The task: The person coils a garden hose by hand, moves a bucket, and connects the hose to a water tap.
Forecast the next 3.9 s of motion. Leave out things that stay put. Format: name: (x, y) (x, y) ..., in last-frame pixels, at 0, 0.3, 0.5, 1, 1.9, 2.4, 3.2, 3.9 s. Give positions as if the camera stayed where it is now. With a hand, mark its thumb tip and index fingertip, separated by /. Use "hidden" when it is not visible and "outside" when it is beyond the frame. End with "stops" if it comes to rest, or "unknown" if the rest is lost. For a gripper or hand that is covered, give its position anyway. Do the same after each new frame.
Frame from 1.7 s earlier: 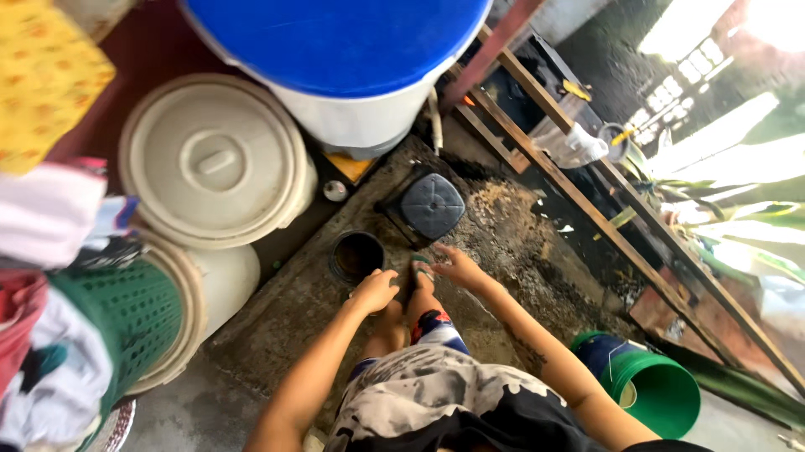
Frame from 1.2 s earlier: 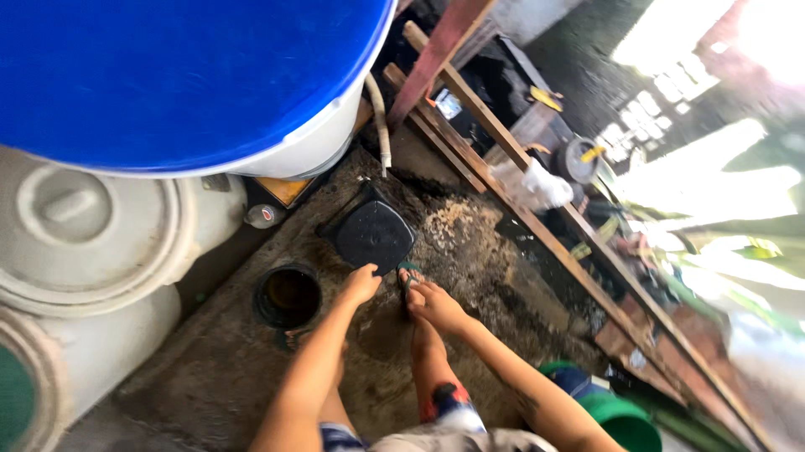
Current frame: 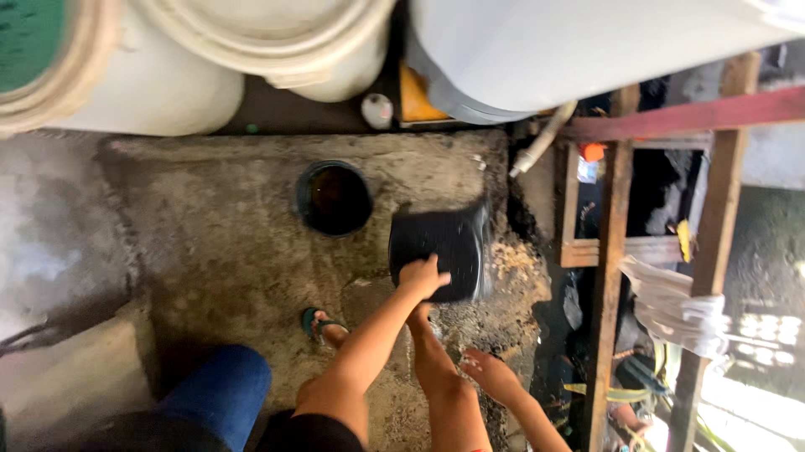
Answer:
black plastic stool: (438, 254) (332, 298) (242, 271) (184, 238) (184, 238) hidden hidden hidden
small black pail: (335, 197) (335, 197) (335, 197) (335, 197) (370, 208) (452, 271) (521, 230) (574, 199)
left hand: (447, 278)/(431, 259) (334, 323)/(320, 299) (258, 297)/(239, 280) (256, 231)/(248, 224) (332, 212)/(317, 197) (450, 239)/(447, 231) (500, 201)/(503, 176) (483, 201)/(477, 178)
right hand: (461, 365)/(463, 348) (443, 347)/(446, 331) (408, 328)/(410, 311) (398, 344)/(399, 332) (395, 372)/(403, 356) (386, 359)/(395, 349) (414, 328)/(418, 320) (413, 312)/(416, 305)

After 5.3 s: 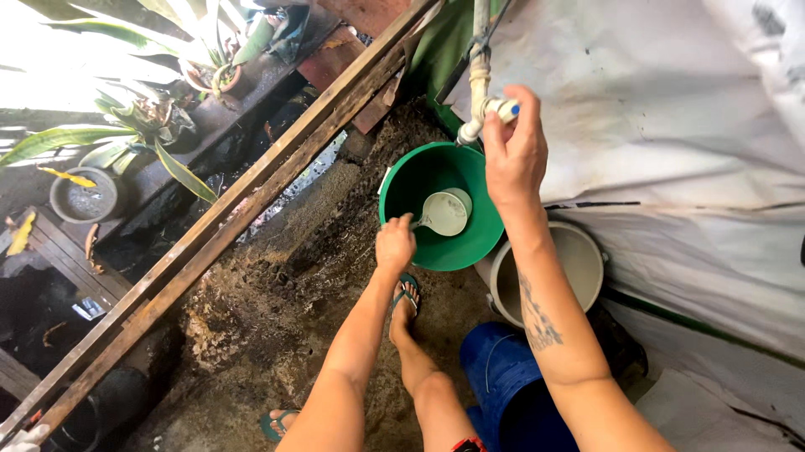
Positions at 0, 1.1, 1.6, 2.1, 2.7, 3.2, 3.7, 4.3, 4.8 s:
small black pail: (94, 414) (94, 414) (94, 414) (94, 414) (94, 414) (98, 425) (127, 423) (157, 423) (224, 389)
cream plastic water dipper: (444, 212) (453, 212) (443, 200) (421, 228) (205, 394) (133, 426) (157, 403) (153, 425) (260, 352)
white tap handle: (503, 109) (498, 92) stops
left hand: (411, 233)/(411, 217) (392, 226)/(375, 206) (394, 229)/(379, 208) (381, 275)/(367, 259) (180, 421)/(190, 416) (148, 407)/(143, 401) (187, 403)/(180, 393) (217, 404)/(210, 391) (268, 330)/(273, 327)
right hand: (491, 113)/(513, 88) (417, 212)/(415, 220) (429, 194)/(429, 204) (436, 239)/(449, 259) (241, 407)/(247, 408) (166, 433)/(172, 435) (190, 418)/(199, 405) (198, 435)/(197, 425) (290, 381)/(297, 371)

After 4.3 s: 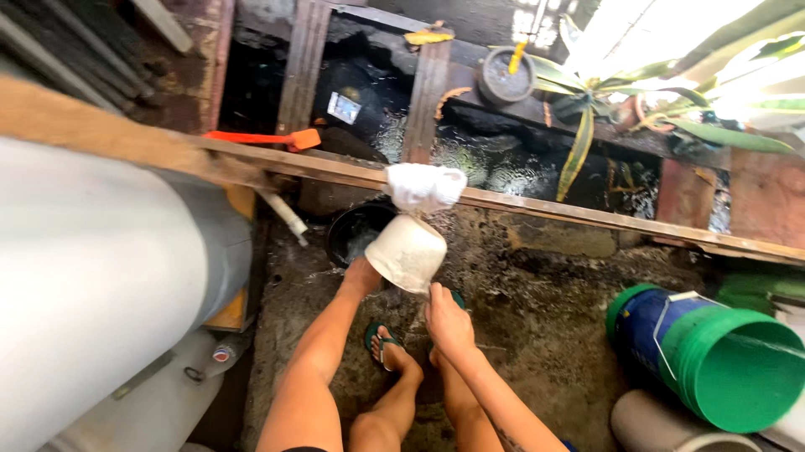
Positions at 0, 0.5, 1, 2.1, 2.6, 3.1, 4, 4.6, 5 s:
small black pail: (360, 236) (409, 270) (358, 214) (318, 190) stops
cream plastic water dipper: (406, 254) (503, 298) (469, 290) (501, 332) outside outside hidden hidden hidden
white washer drain hose: (284, 213) (284, 213) (284, 213) (284, 213) (284, 213) (284, 213) (284, 213) (284, 213) (290, 167)
left hand: (379, 268)/(382, 252) (463, 268)/(460, 268) (392, 239)/(390, 242) (434, 345)/(433, 330) (512, 379)/(512, 359) (500, 413)/(498, 389) outside (258, 271)/(256, 259) (292, 256)/(292, 247)
right hand: (430, 303)/(436, 295) (502, 345)/(512, 344) (474, 336)/(483, 335) (495, 362)/(490, 370) (676, 448)/(667, 448) (693, 410)/(679, 395) (341, 311)/(346, 295) (310, 225)/(309, 212) (306, 194)/(307, 188)

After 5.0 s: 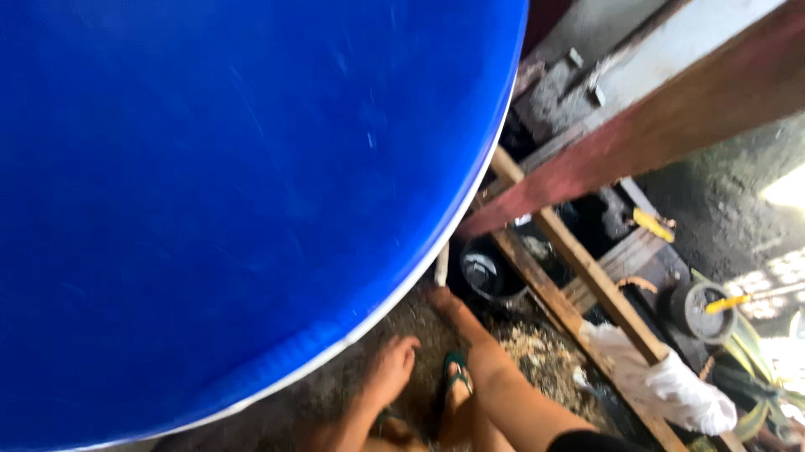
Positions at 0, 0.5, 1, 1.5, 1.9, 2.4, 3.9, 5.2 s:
white washer drain hose: (441, 266) (445, 276) (463, 197) (495, 61) outside outside (498, 74) (498, 74)
left hand: (412, 353)/(415, 344) (414, 384)/(418, 373) outside outside (185, 348)/(192, 303) (217, 317)/(224, 284) outside unknown
right hand: (424, 289)/(425, 282) (431, 285)/(435, 288) (438, 276)/(451, 249) (475, 145)/(480, 147) (468, 17)/(469, 17) outside outside outside

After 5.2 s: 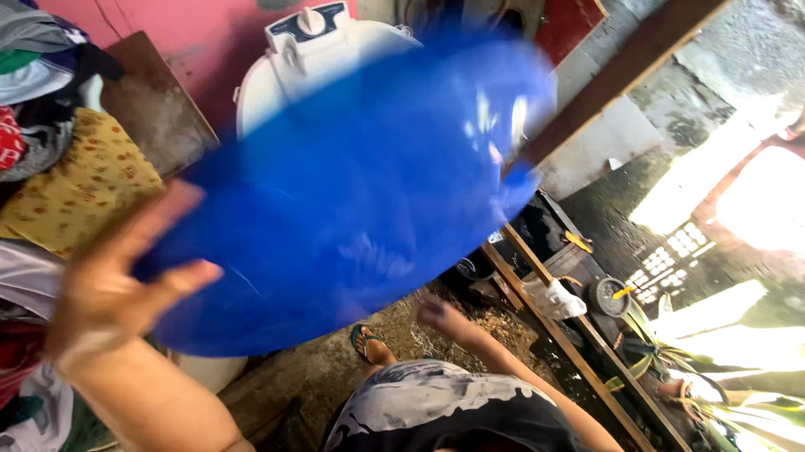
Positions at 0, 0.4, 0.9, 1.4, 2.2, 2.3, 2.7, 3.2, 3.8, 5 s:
blue washing machine lid: (352, 201) (342, 328) (417, 309) (408, 284) (375, 266) (385, 260) (429, 198) (423, 162) (435, 183) (435, 183)
left hand: (215, 268)/(191, 185) (411, 334)/(448, 319) (320, 320)/(295, 253) (292, 294)/(273, 275) (359, 284)/(343, 281) (373, 277)/(356, 274) (425, 225)/(411, 221) (431, 214)/(416, 209) (472, 331)/(495, 307) outside
right hand: (418, 314)/(416, 295) (447, 348)/(454, 310) (509, 345)/(511, 319) (540, 312)/(531, 282) (473, 252)/(482, 226) (478, 268)/(486, 247) (475, 332)/(475, 318) (464, 356)/(465, 344) (470, 414)/(472, 400) outside

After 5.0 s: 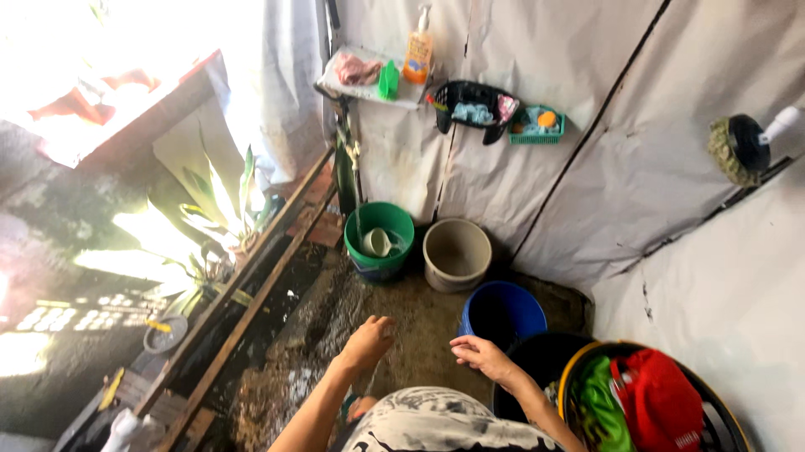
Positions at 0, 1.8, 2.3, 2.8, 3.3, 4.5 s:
coiled tan garden hose: hidden hidden hidden outside (323, 67) (334, 236)
right hand: (455, 351)/(450, 347) outside unknown

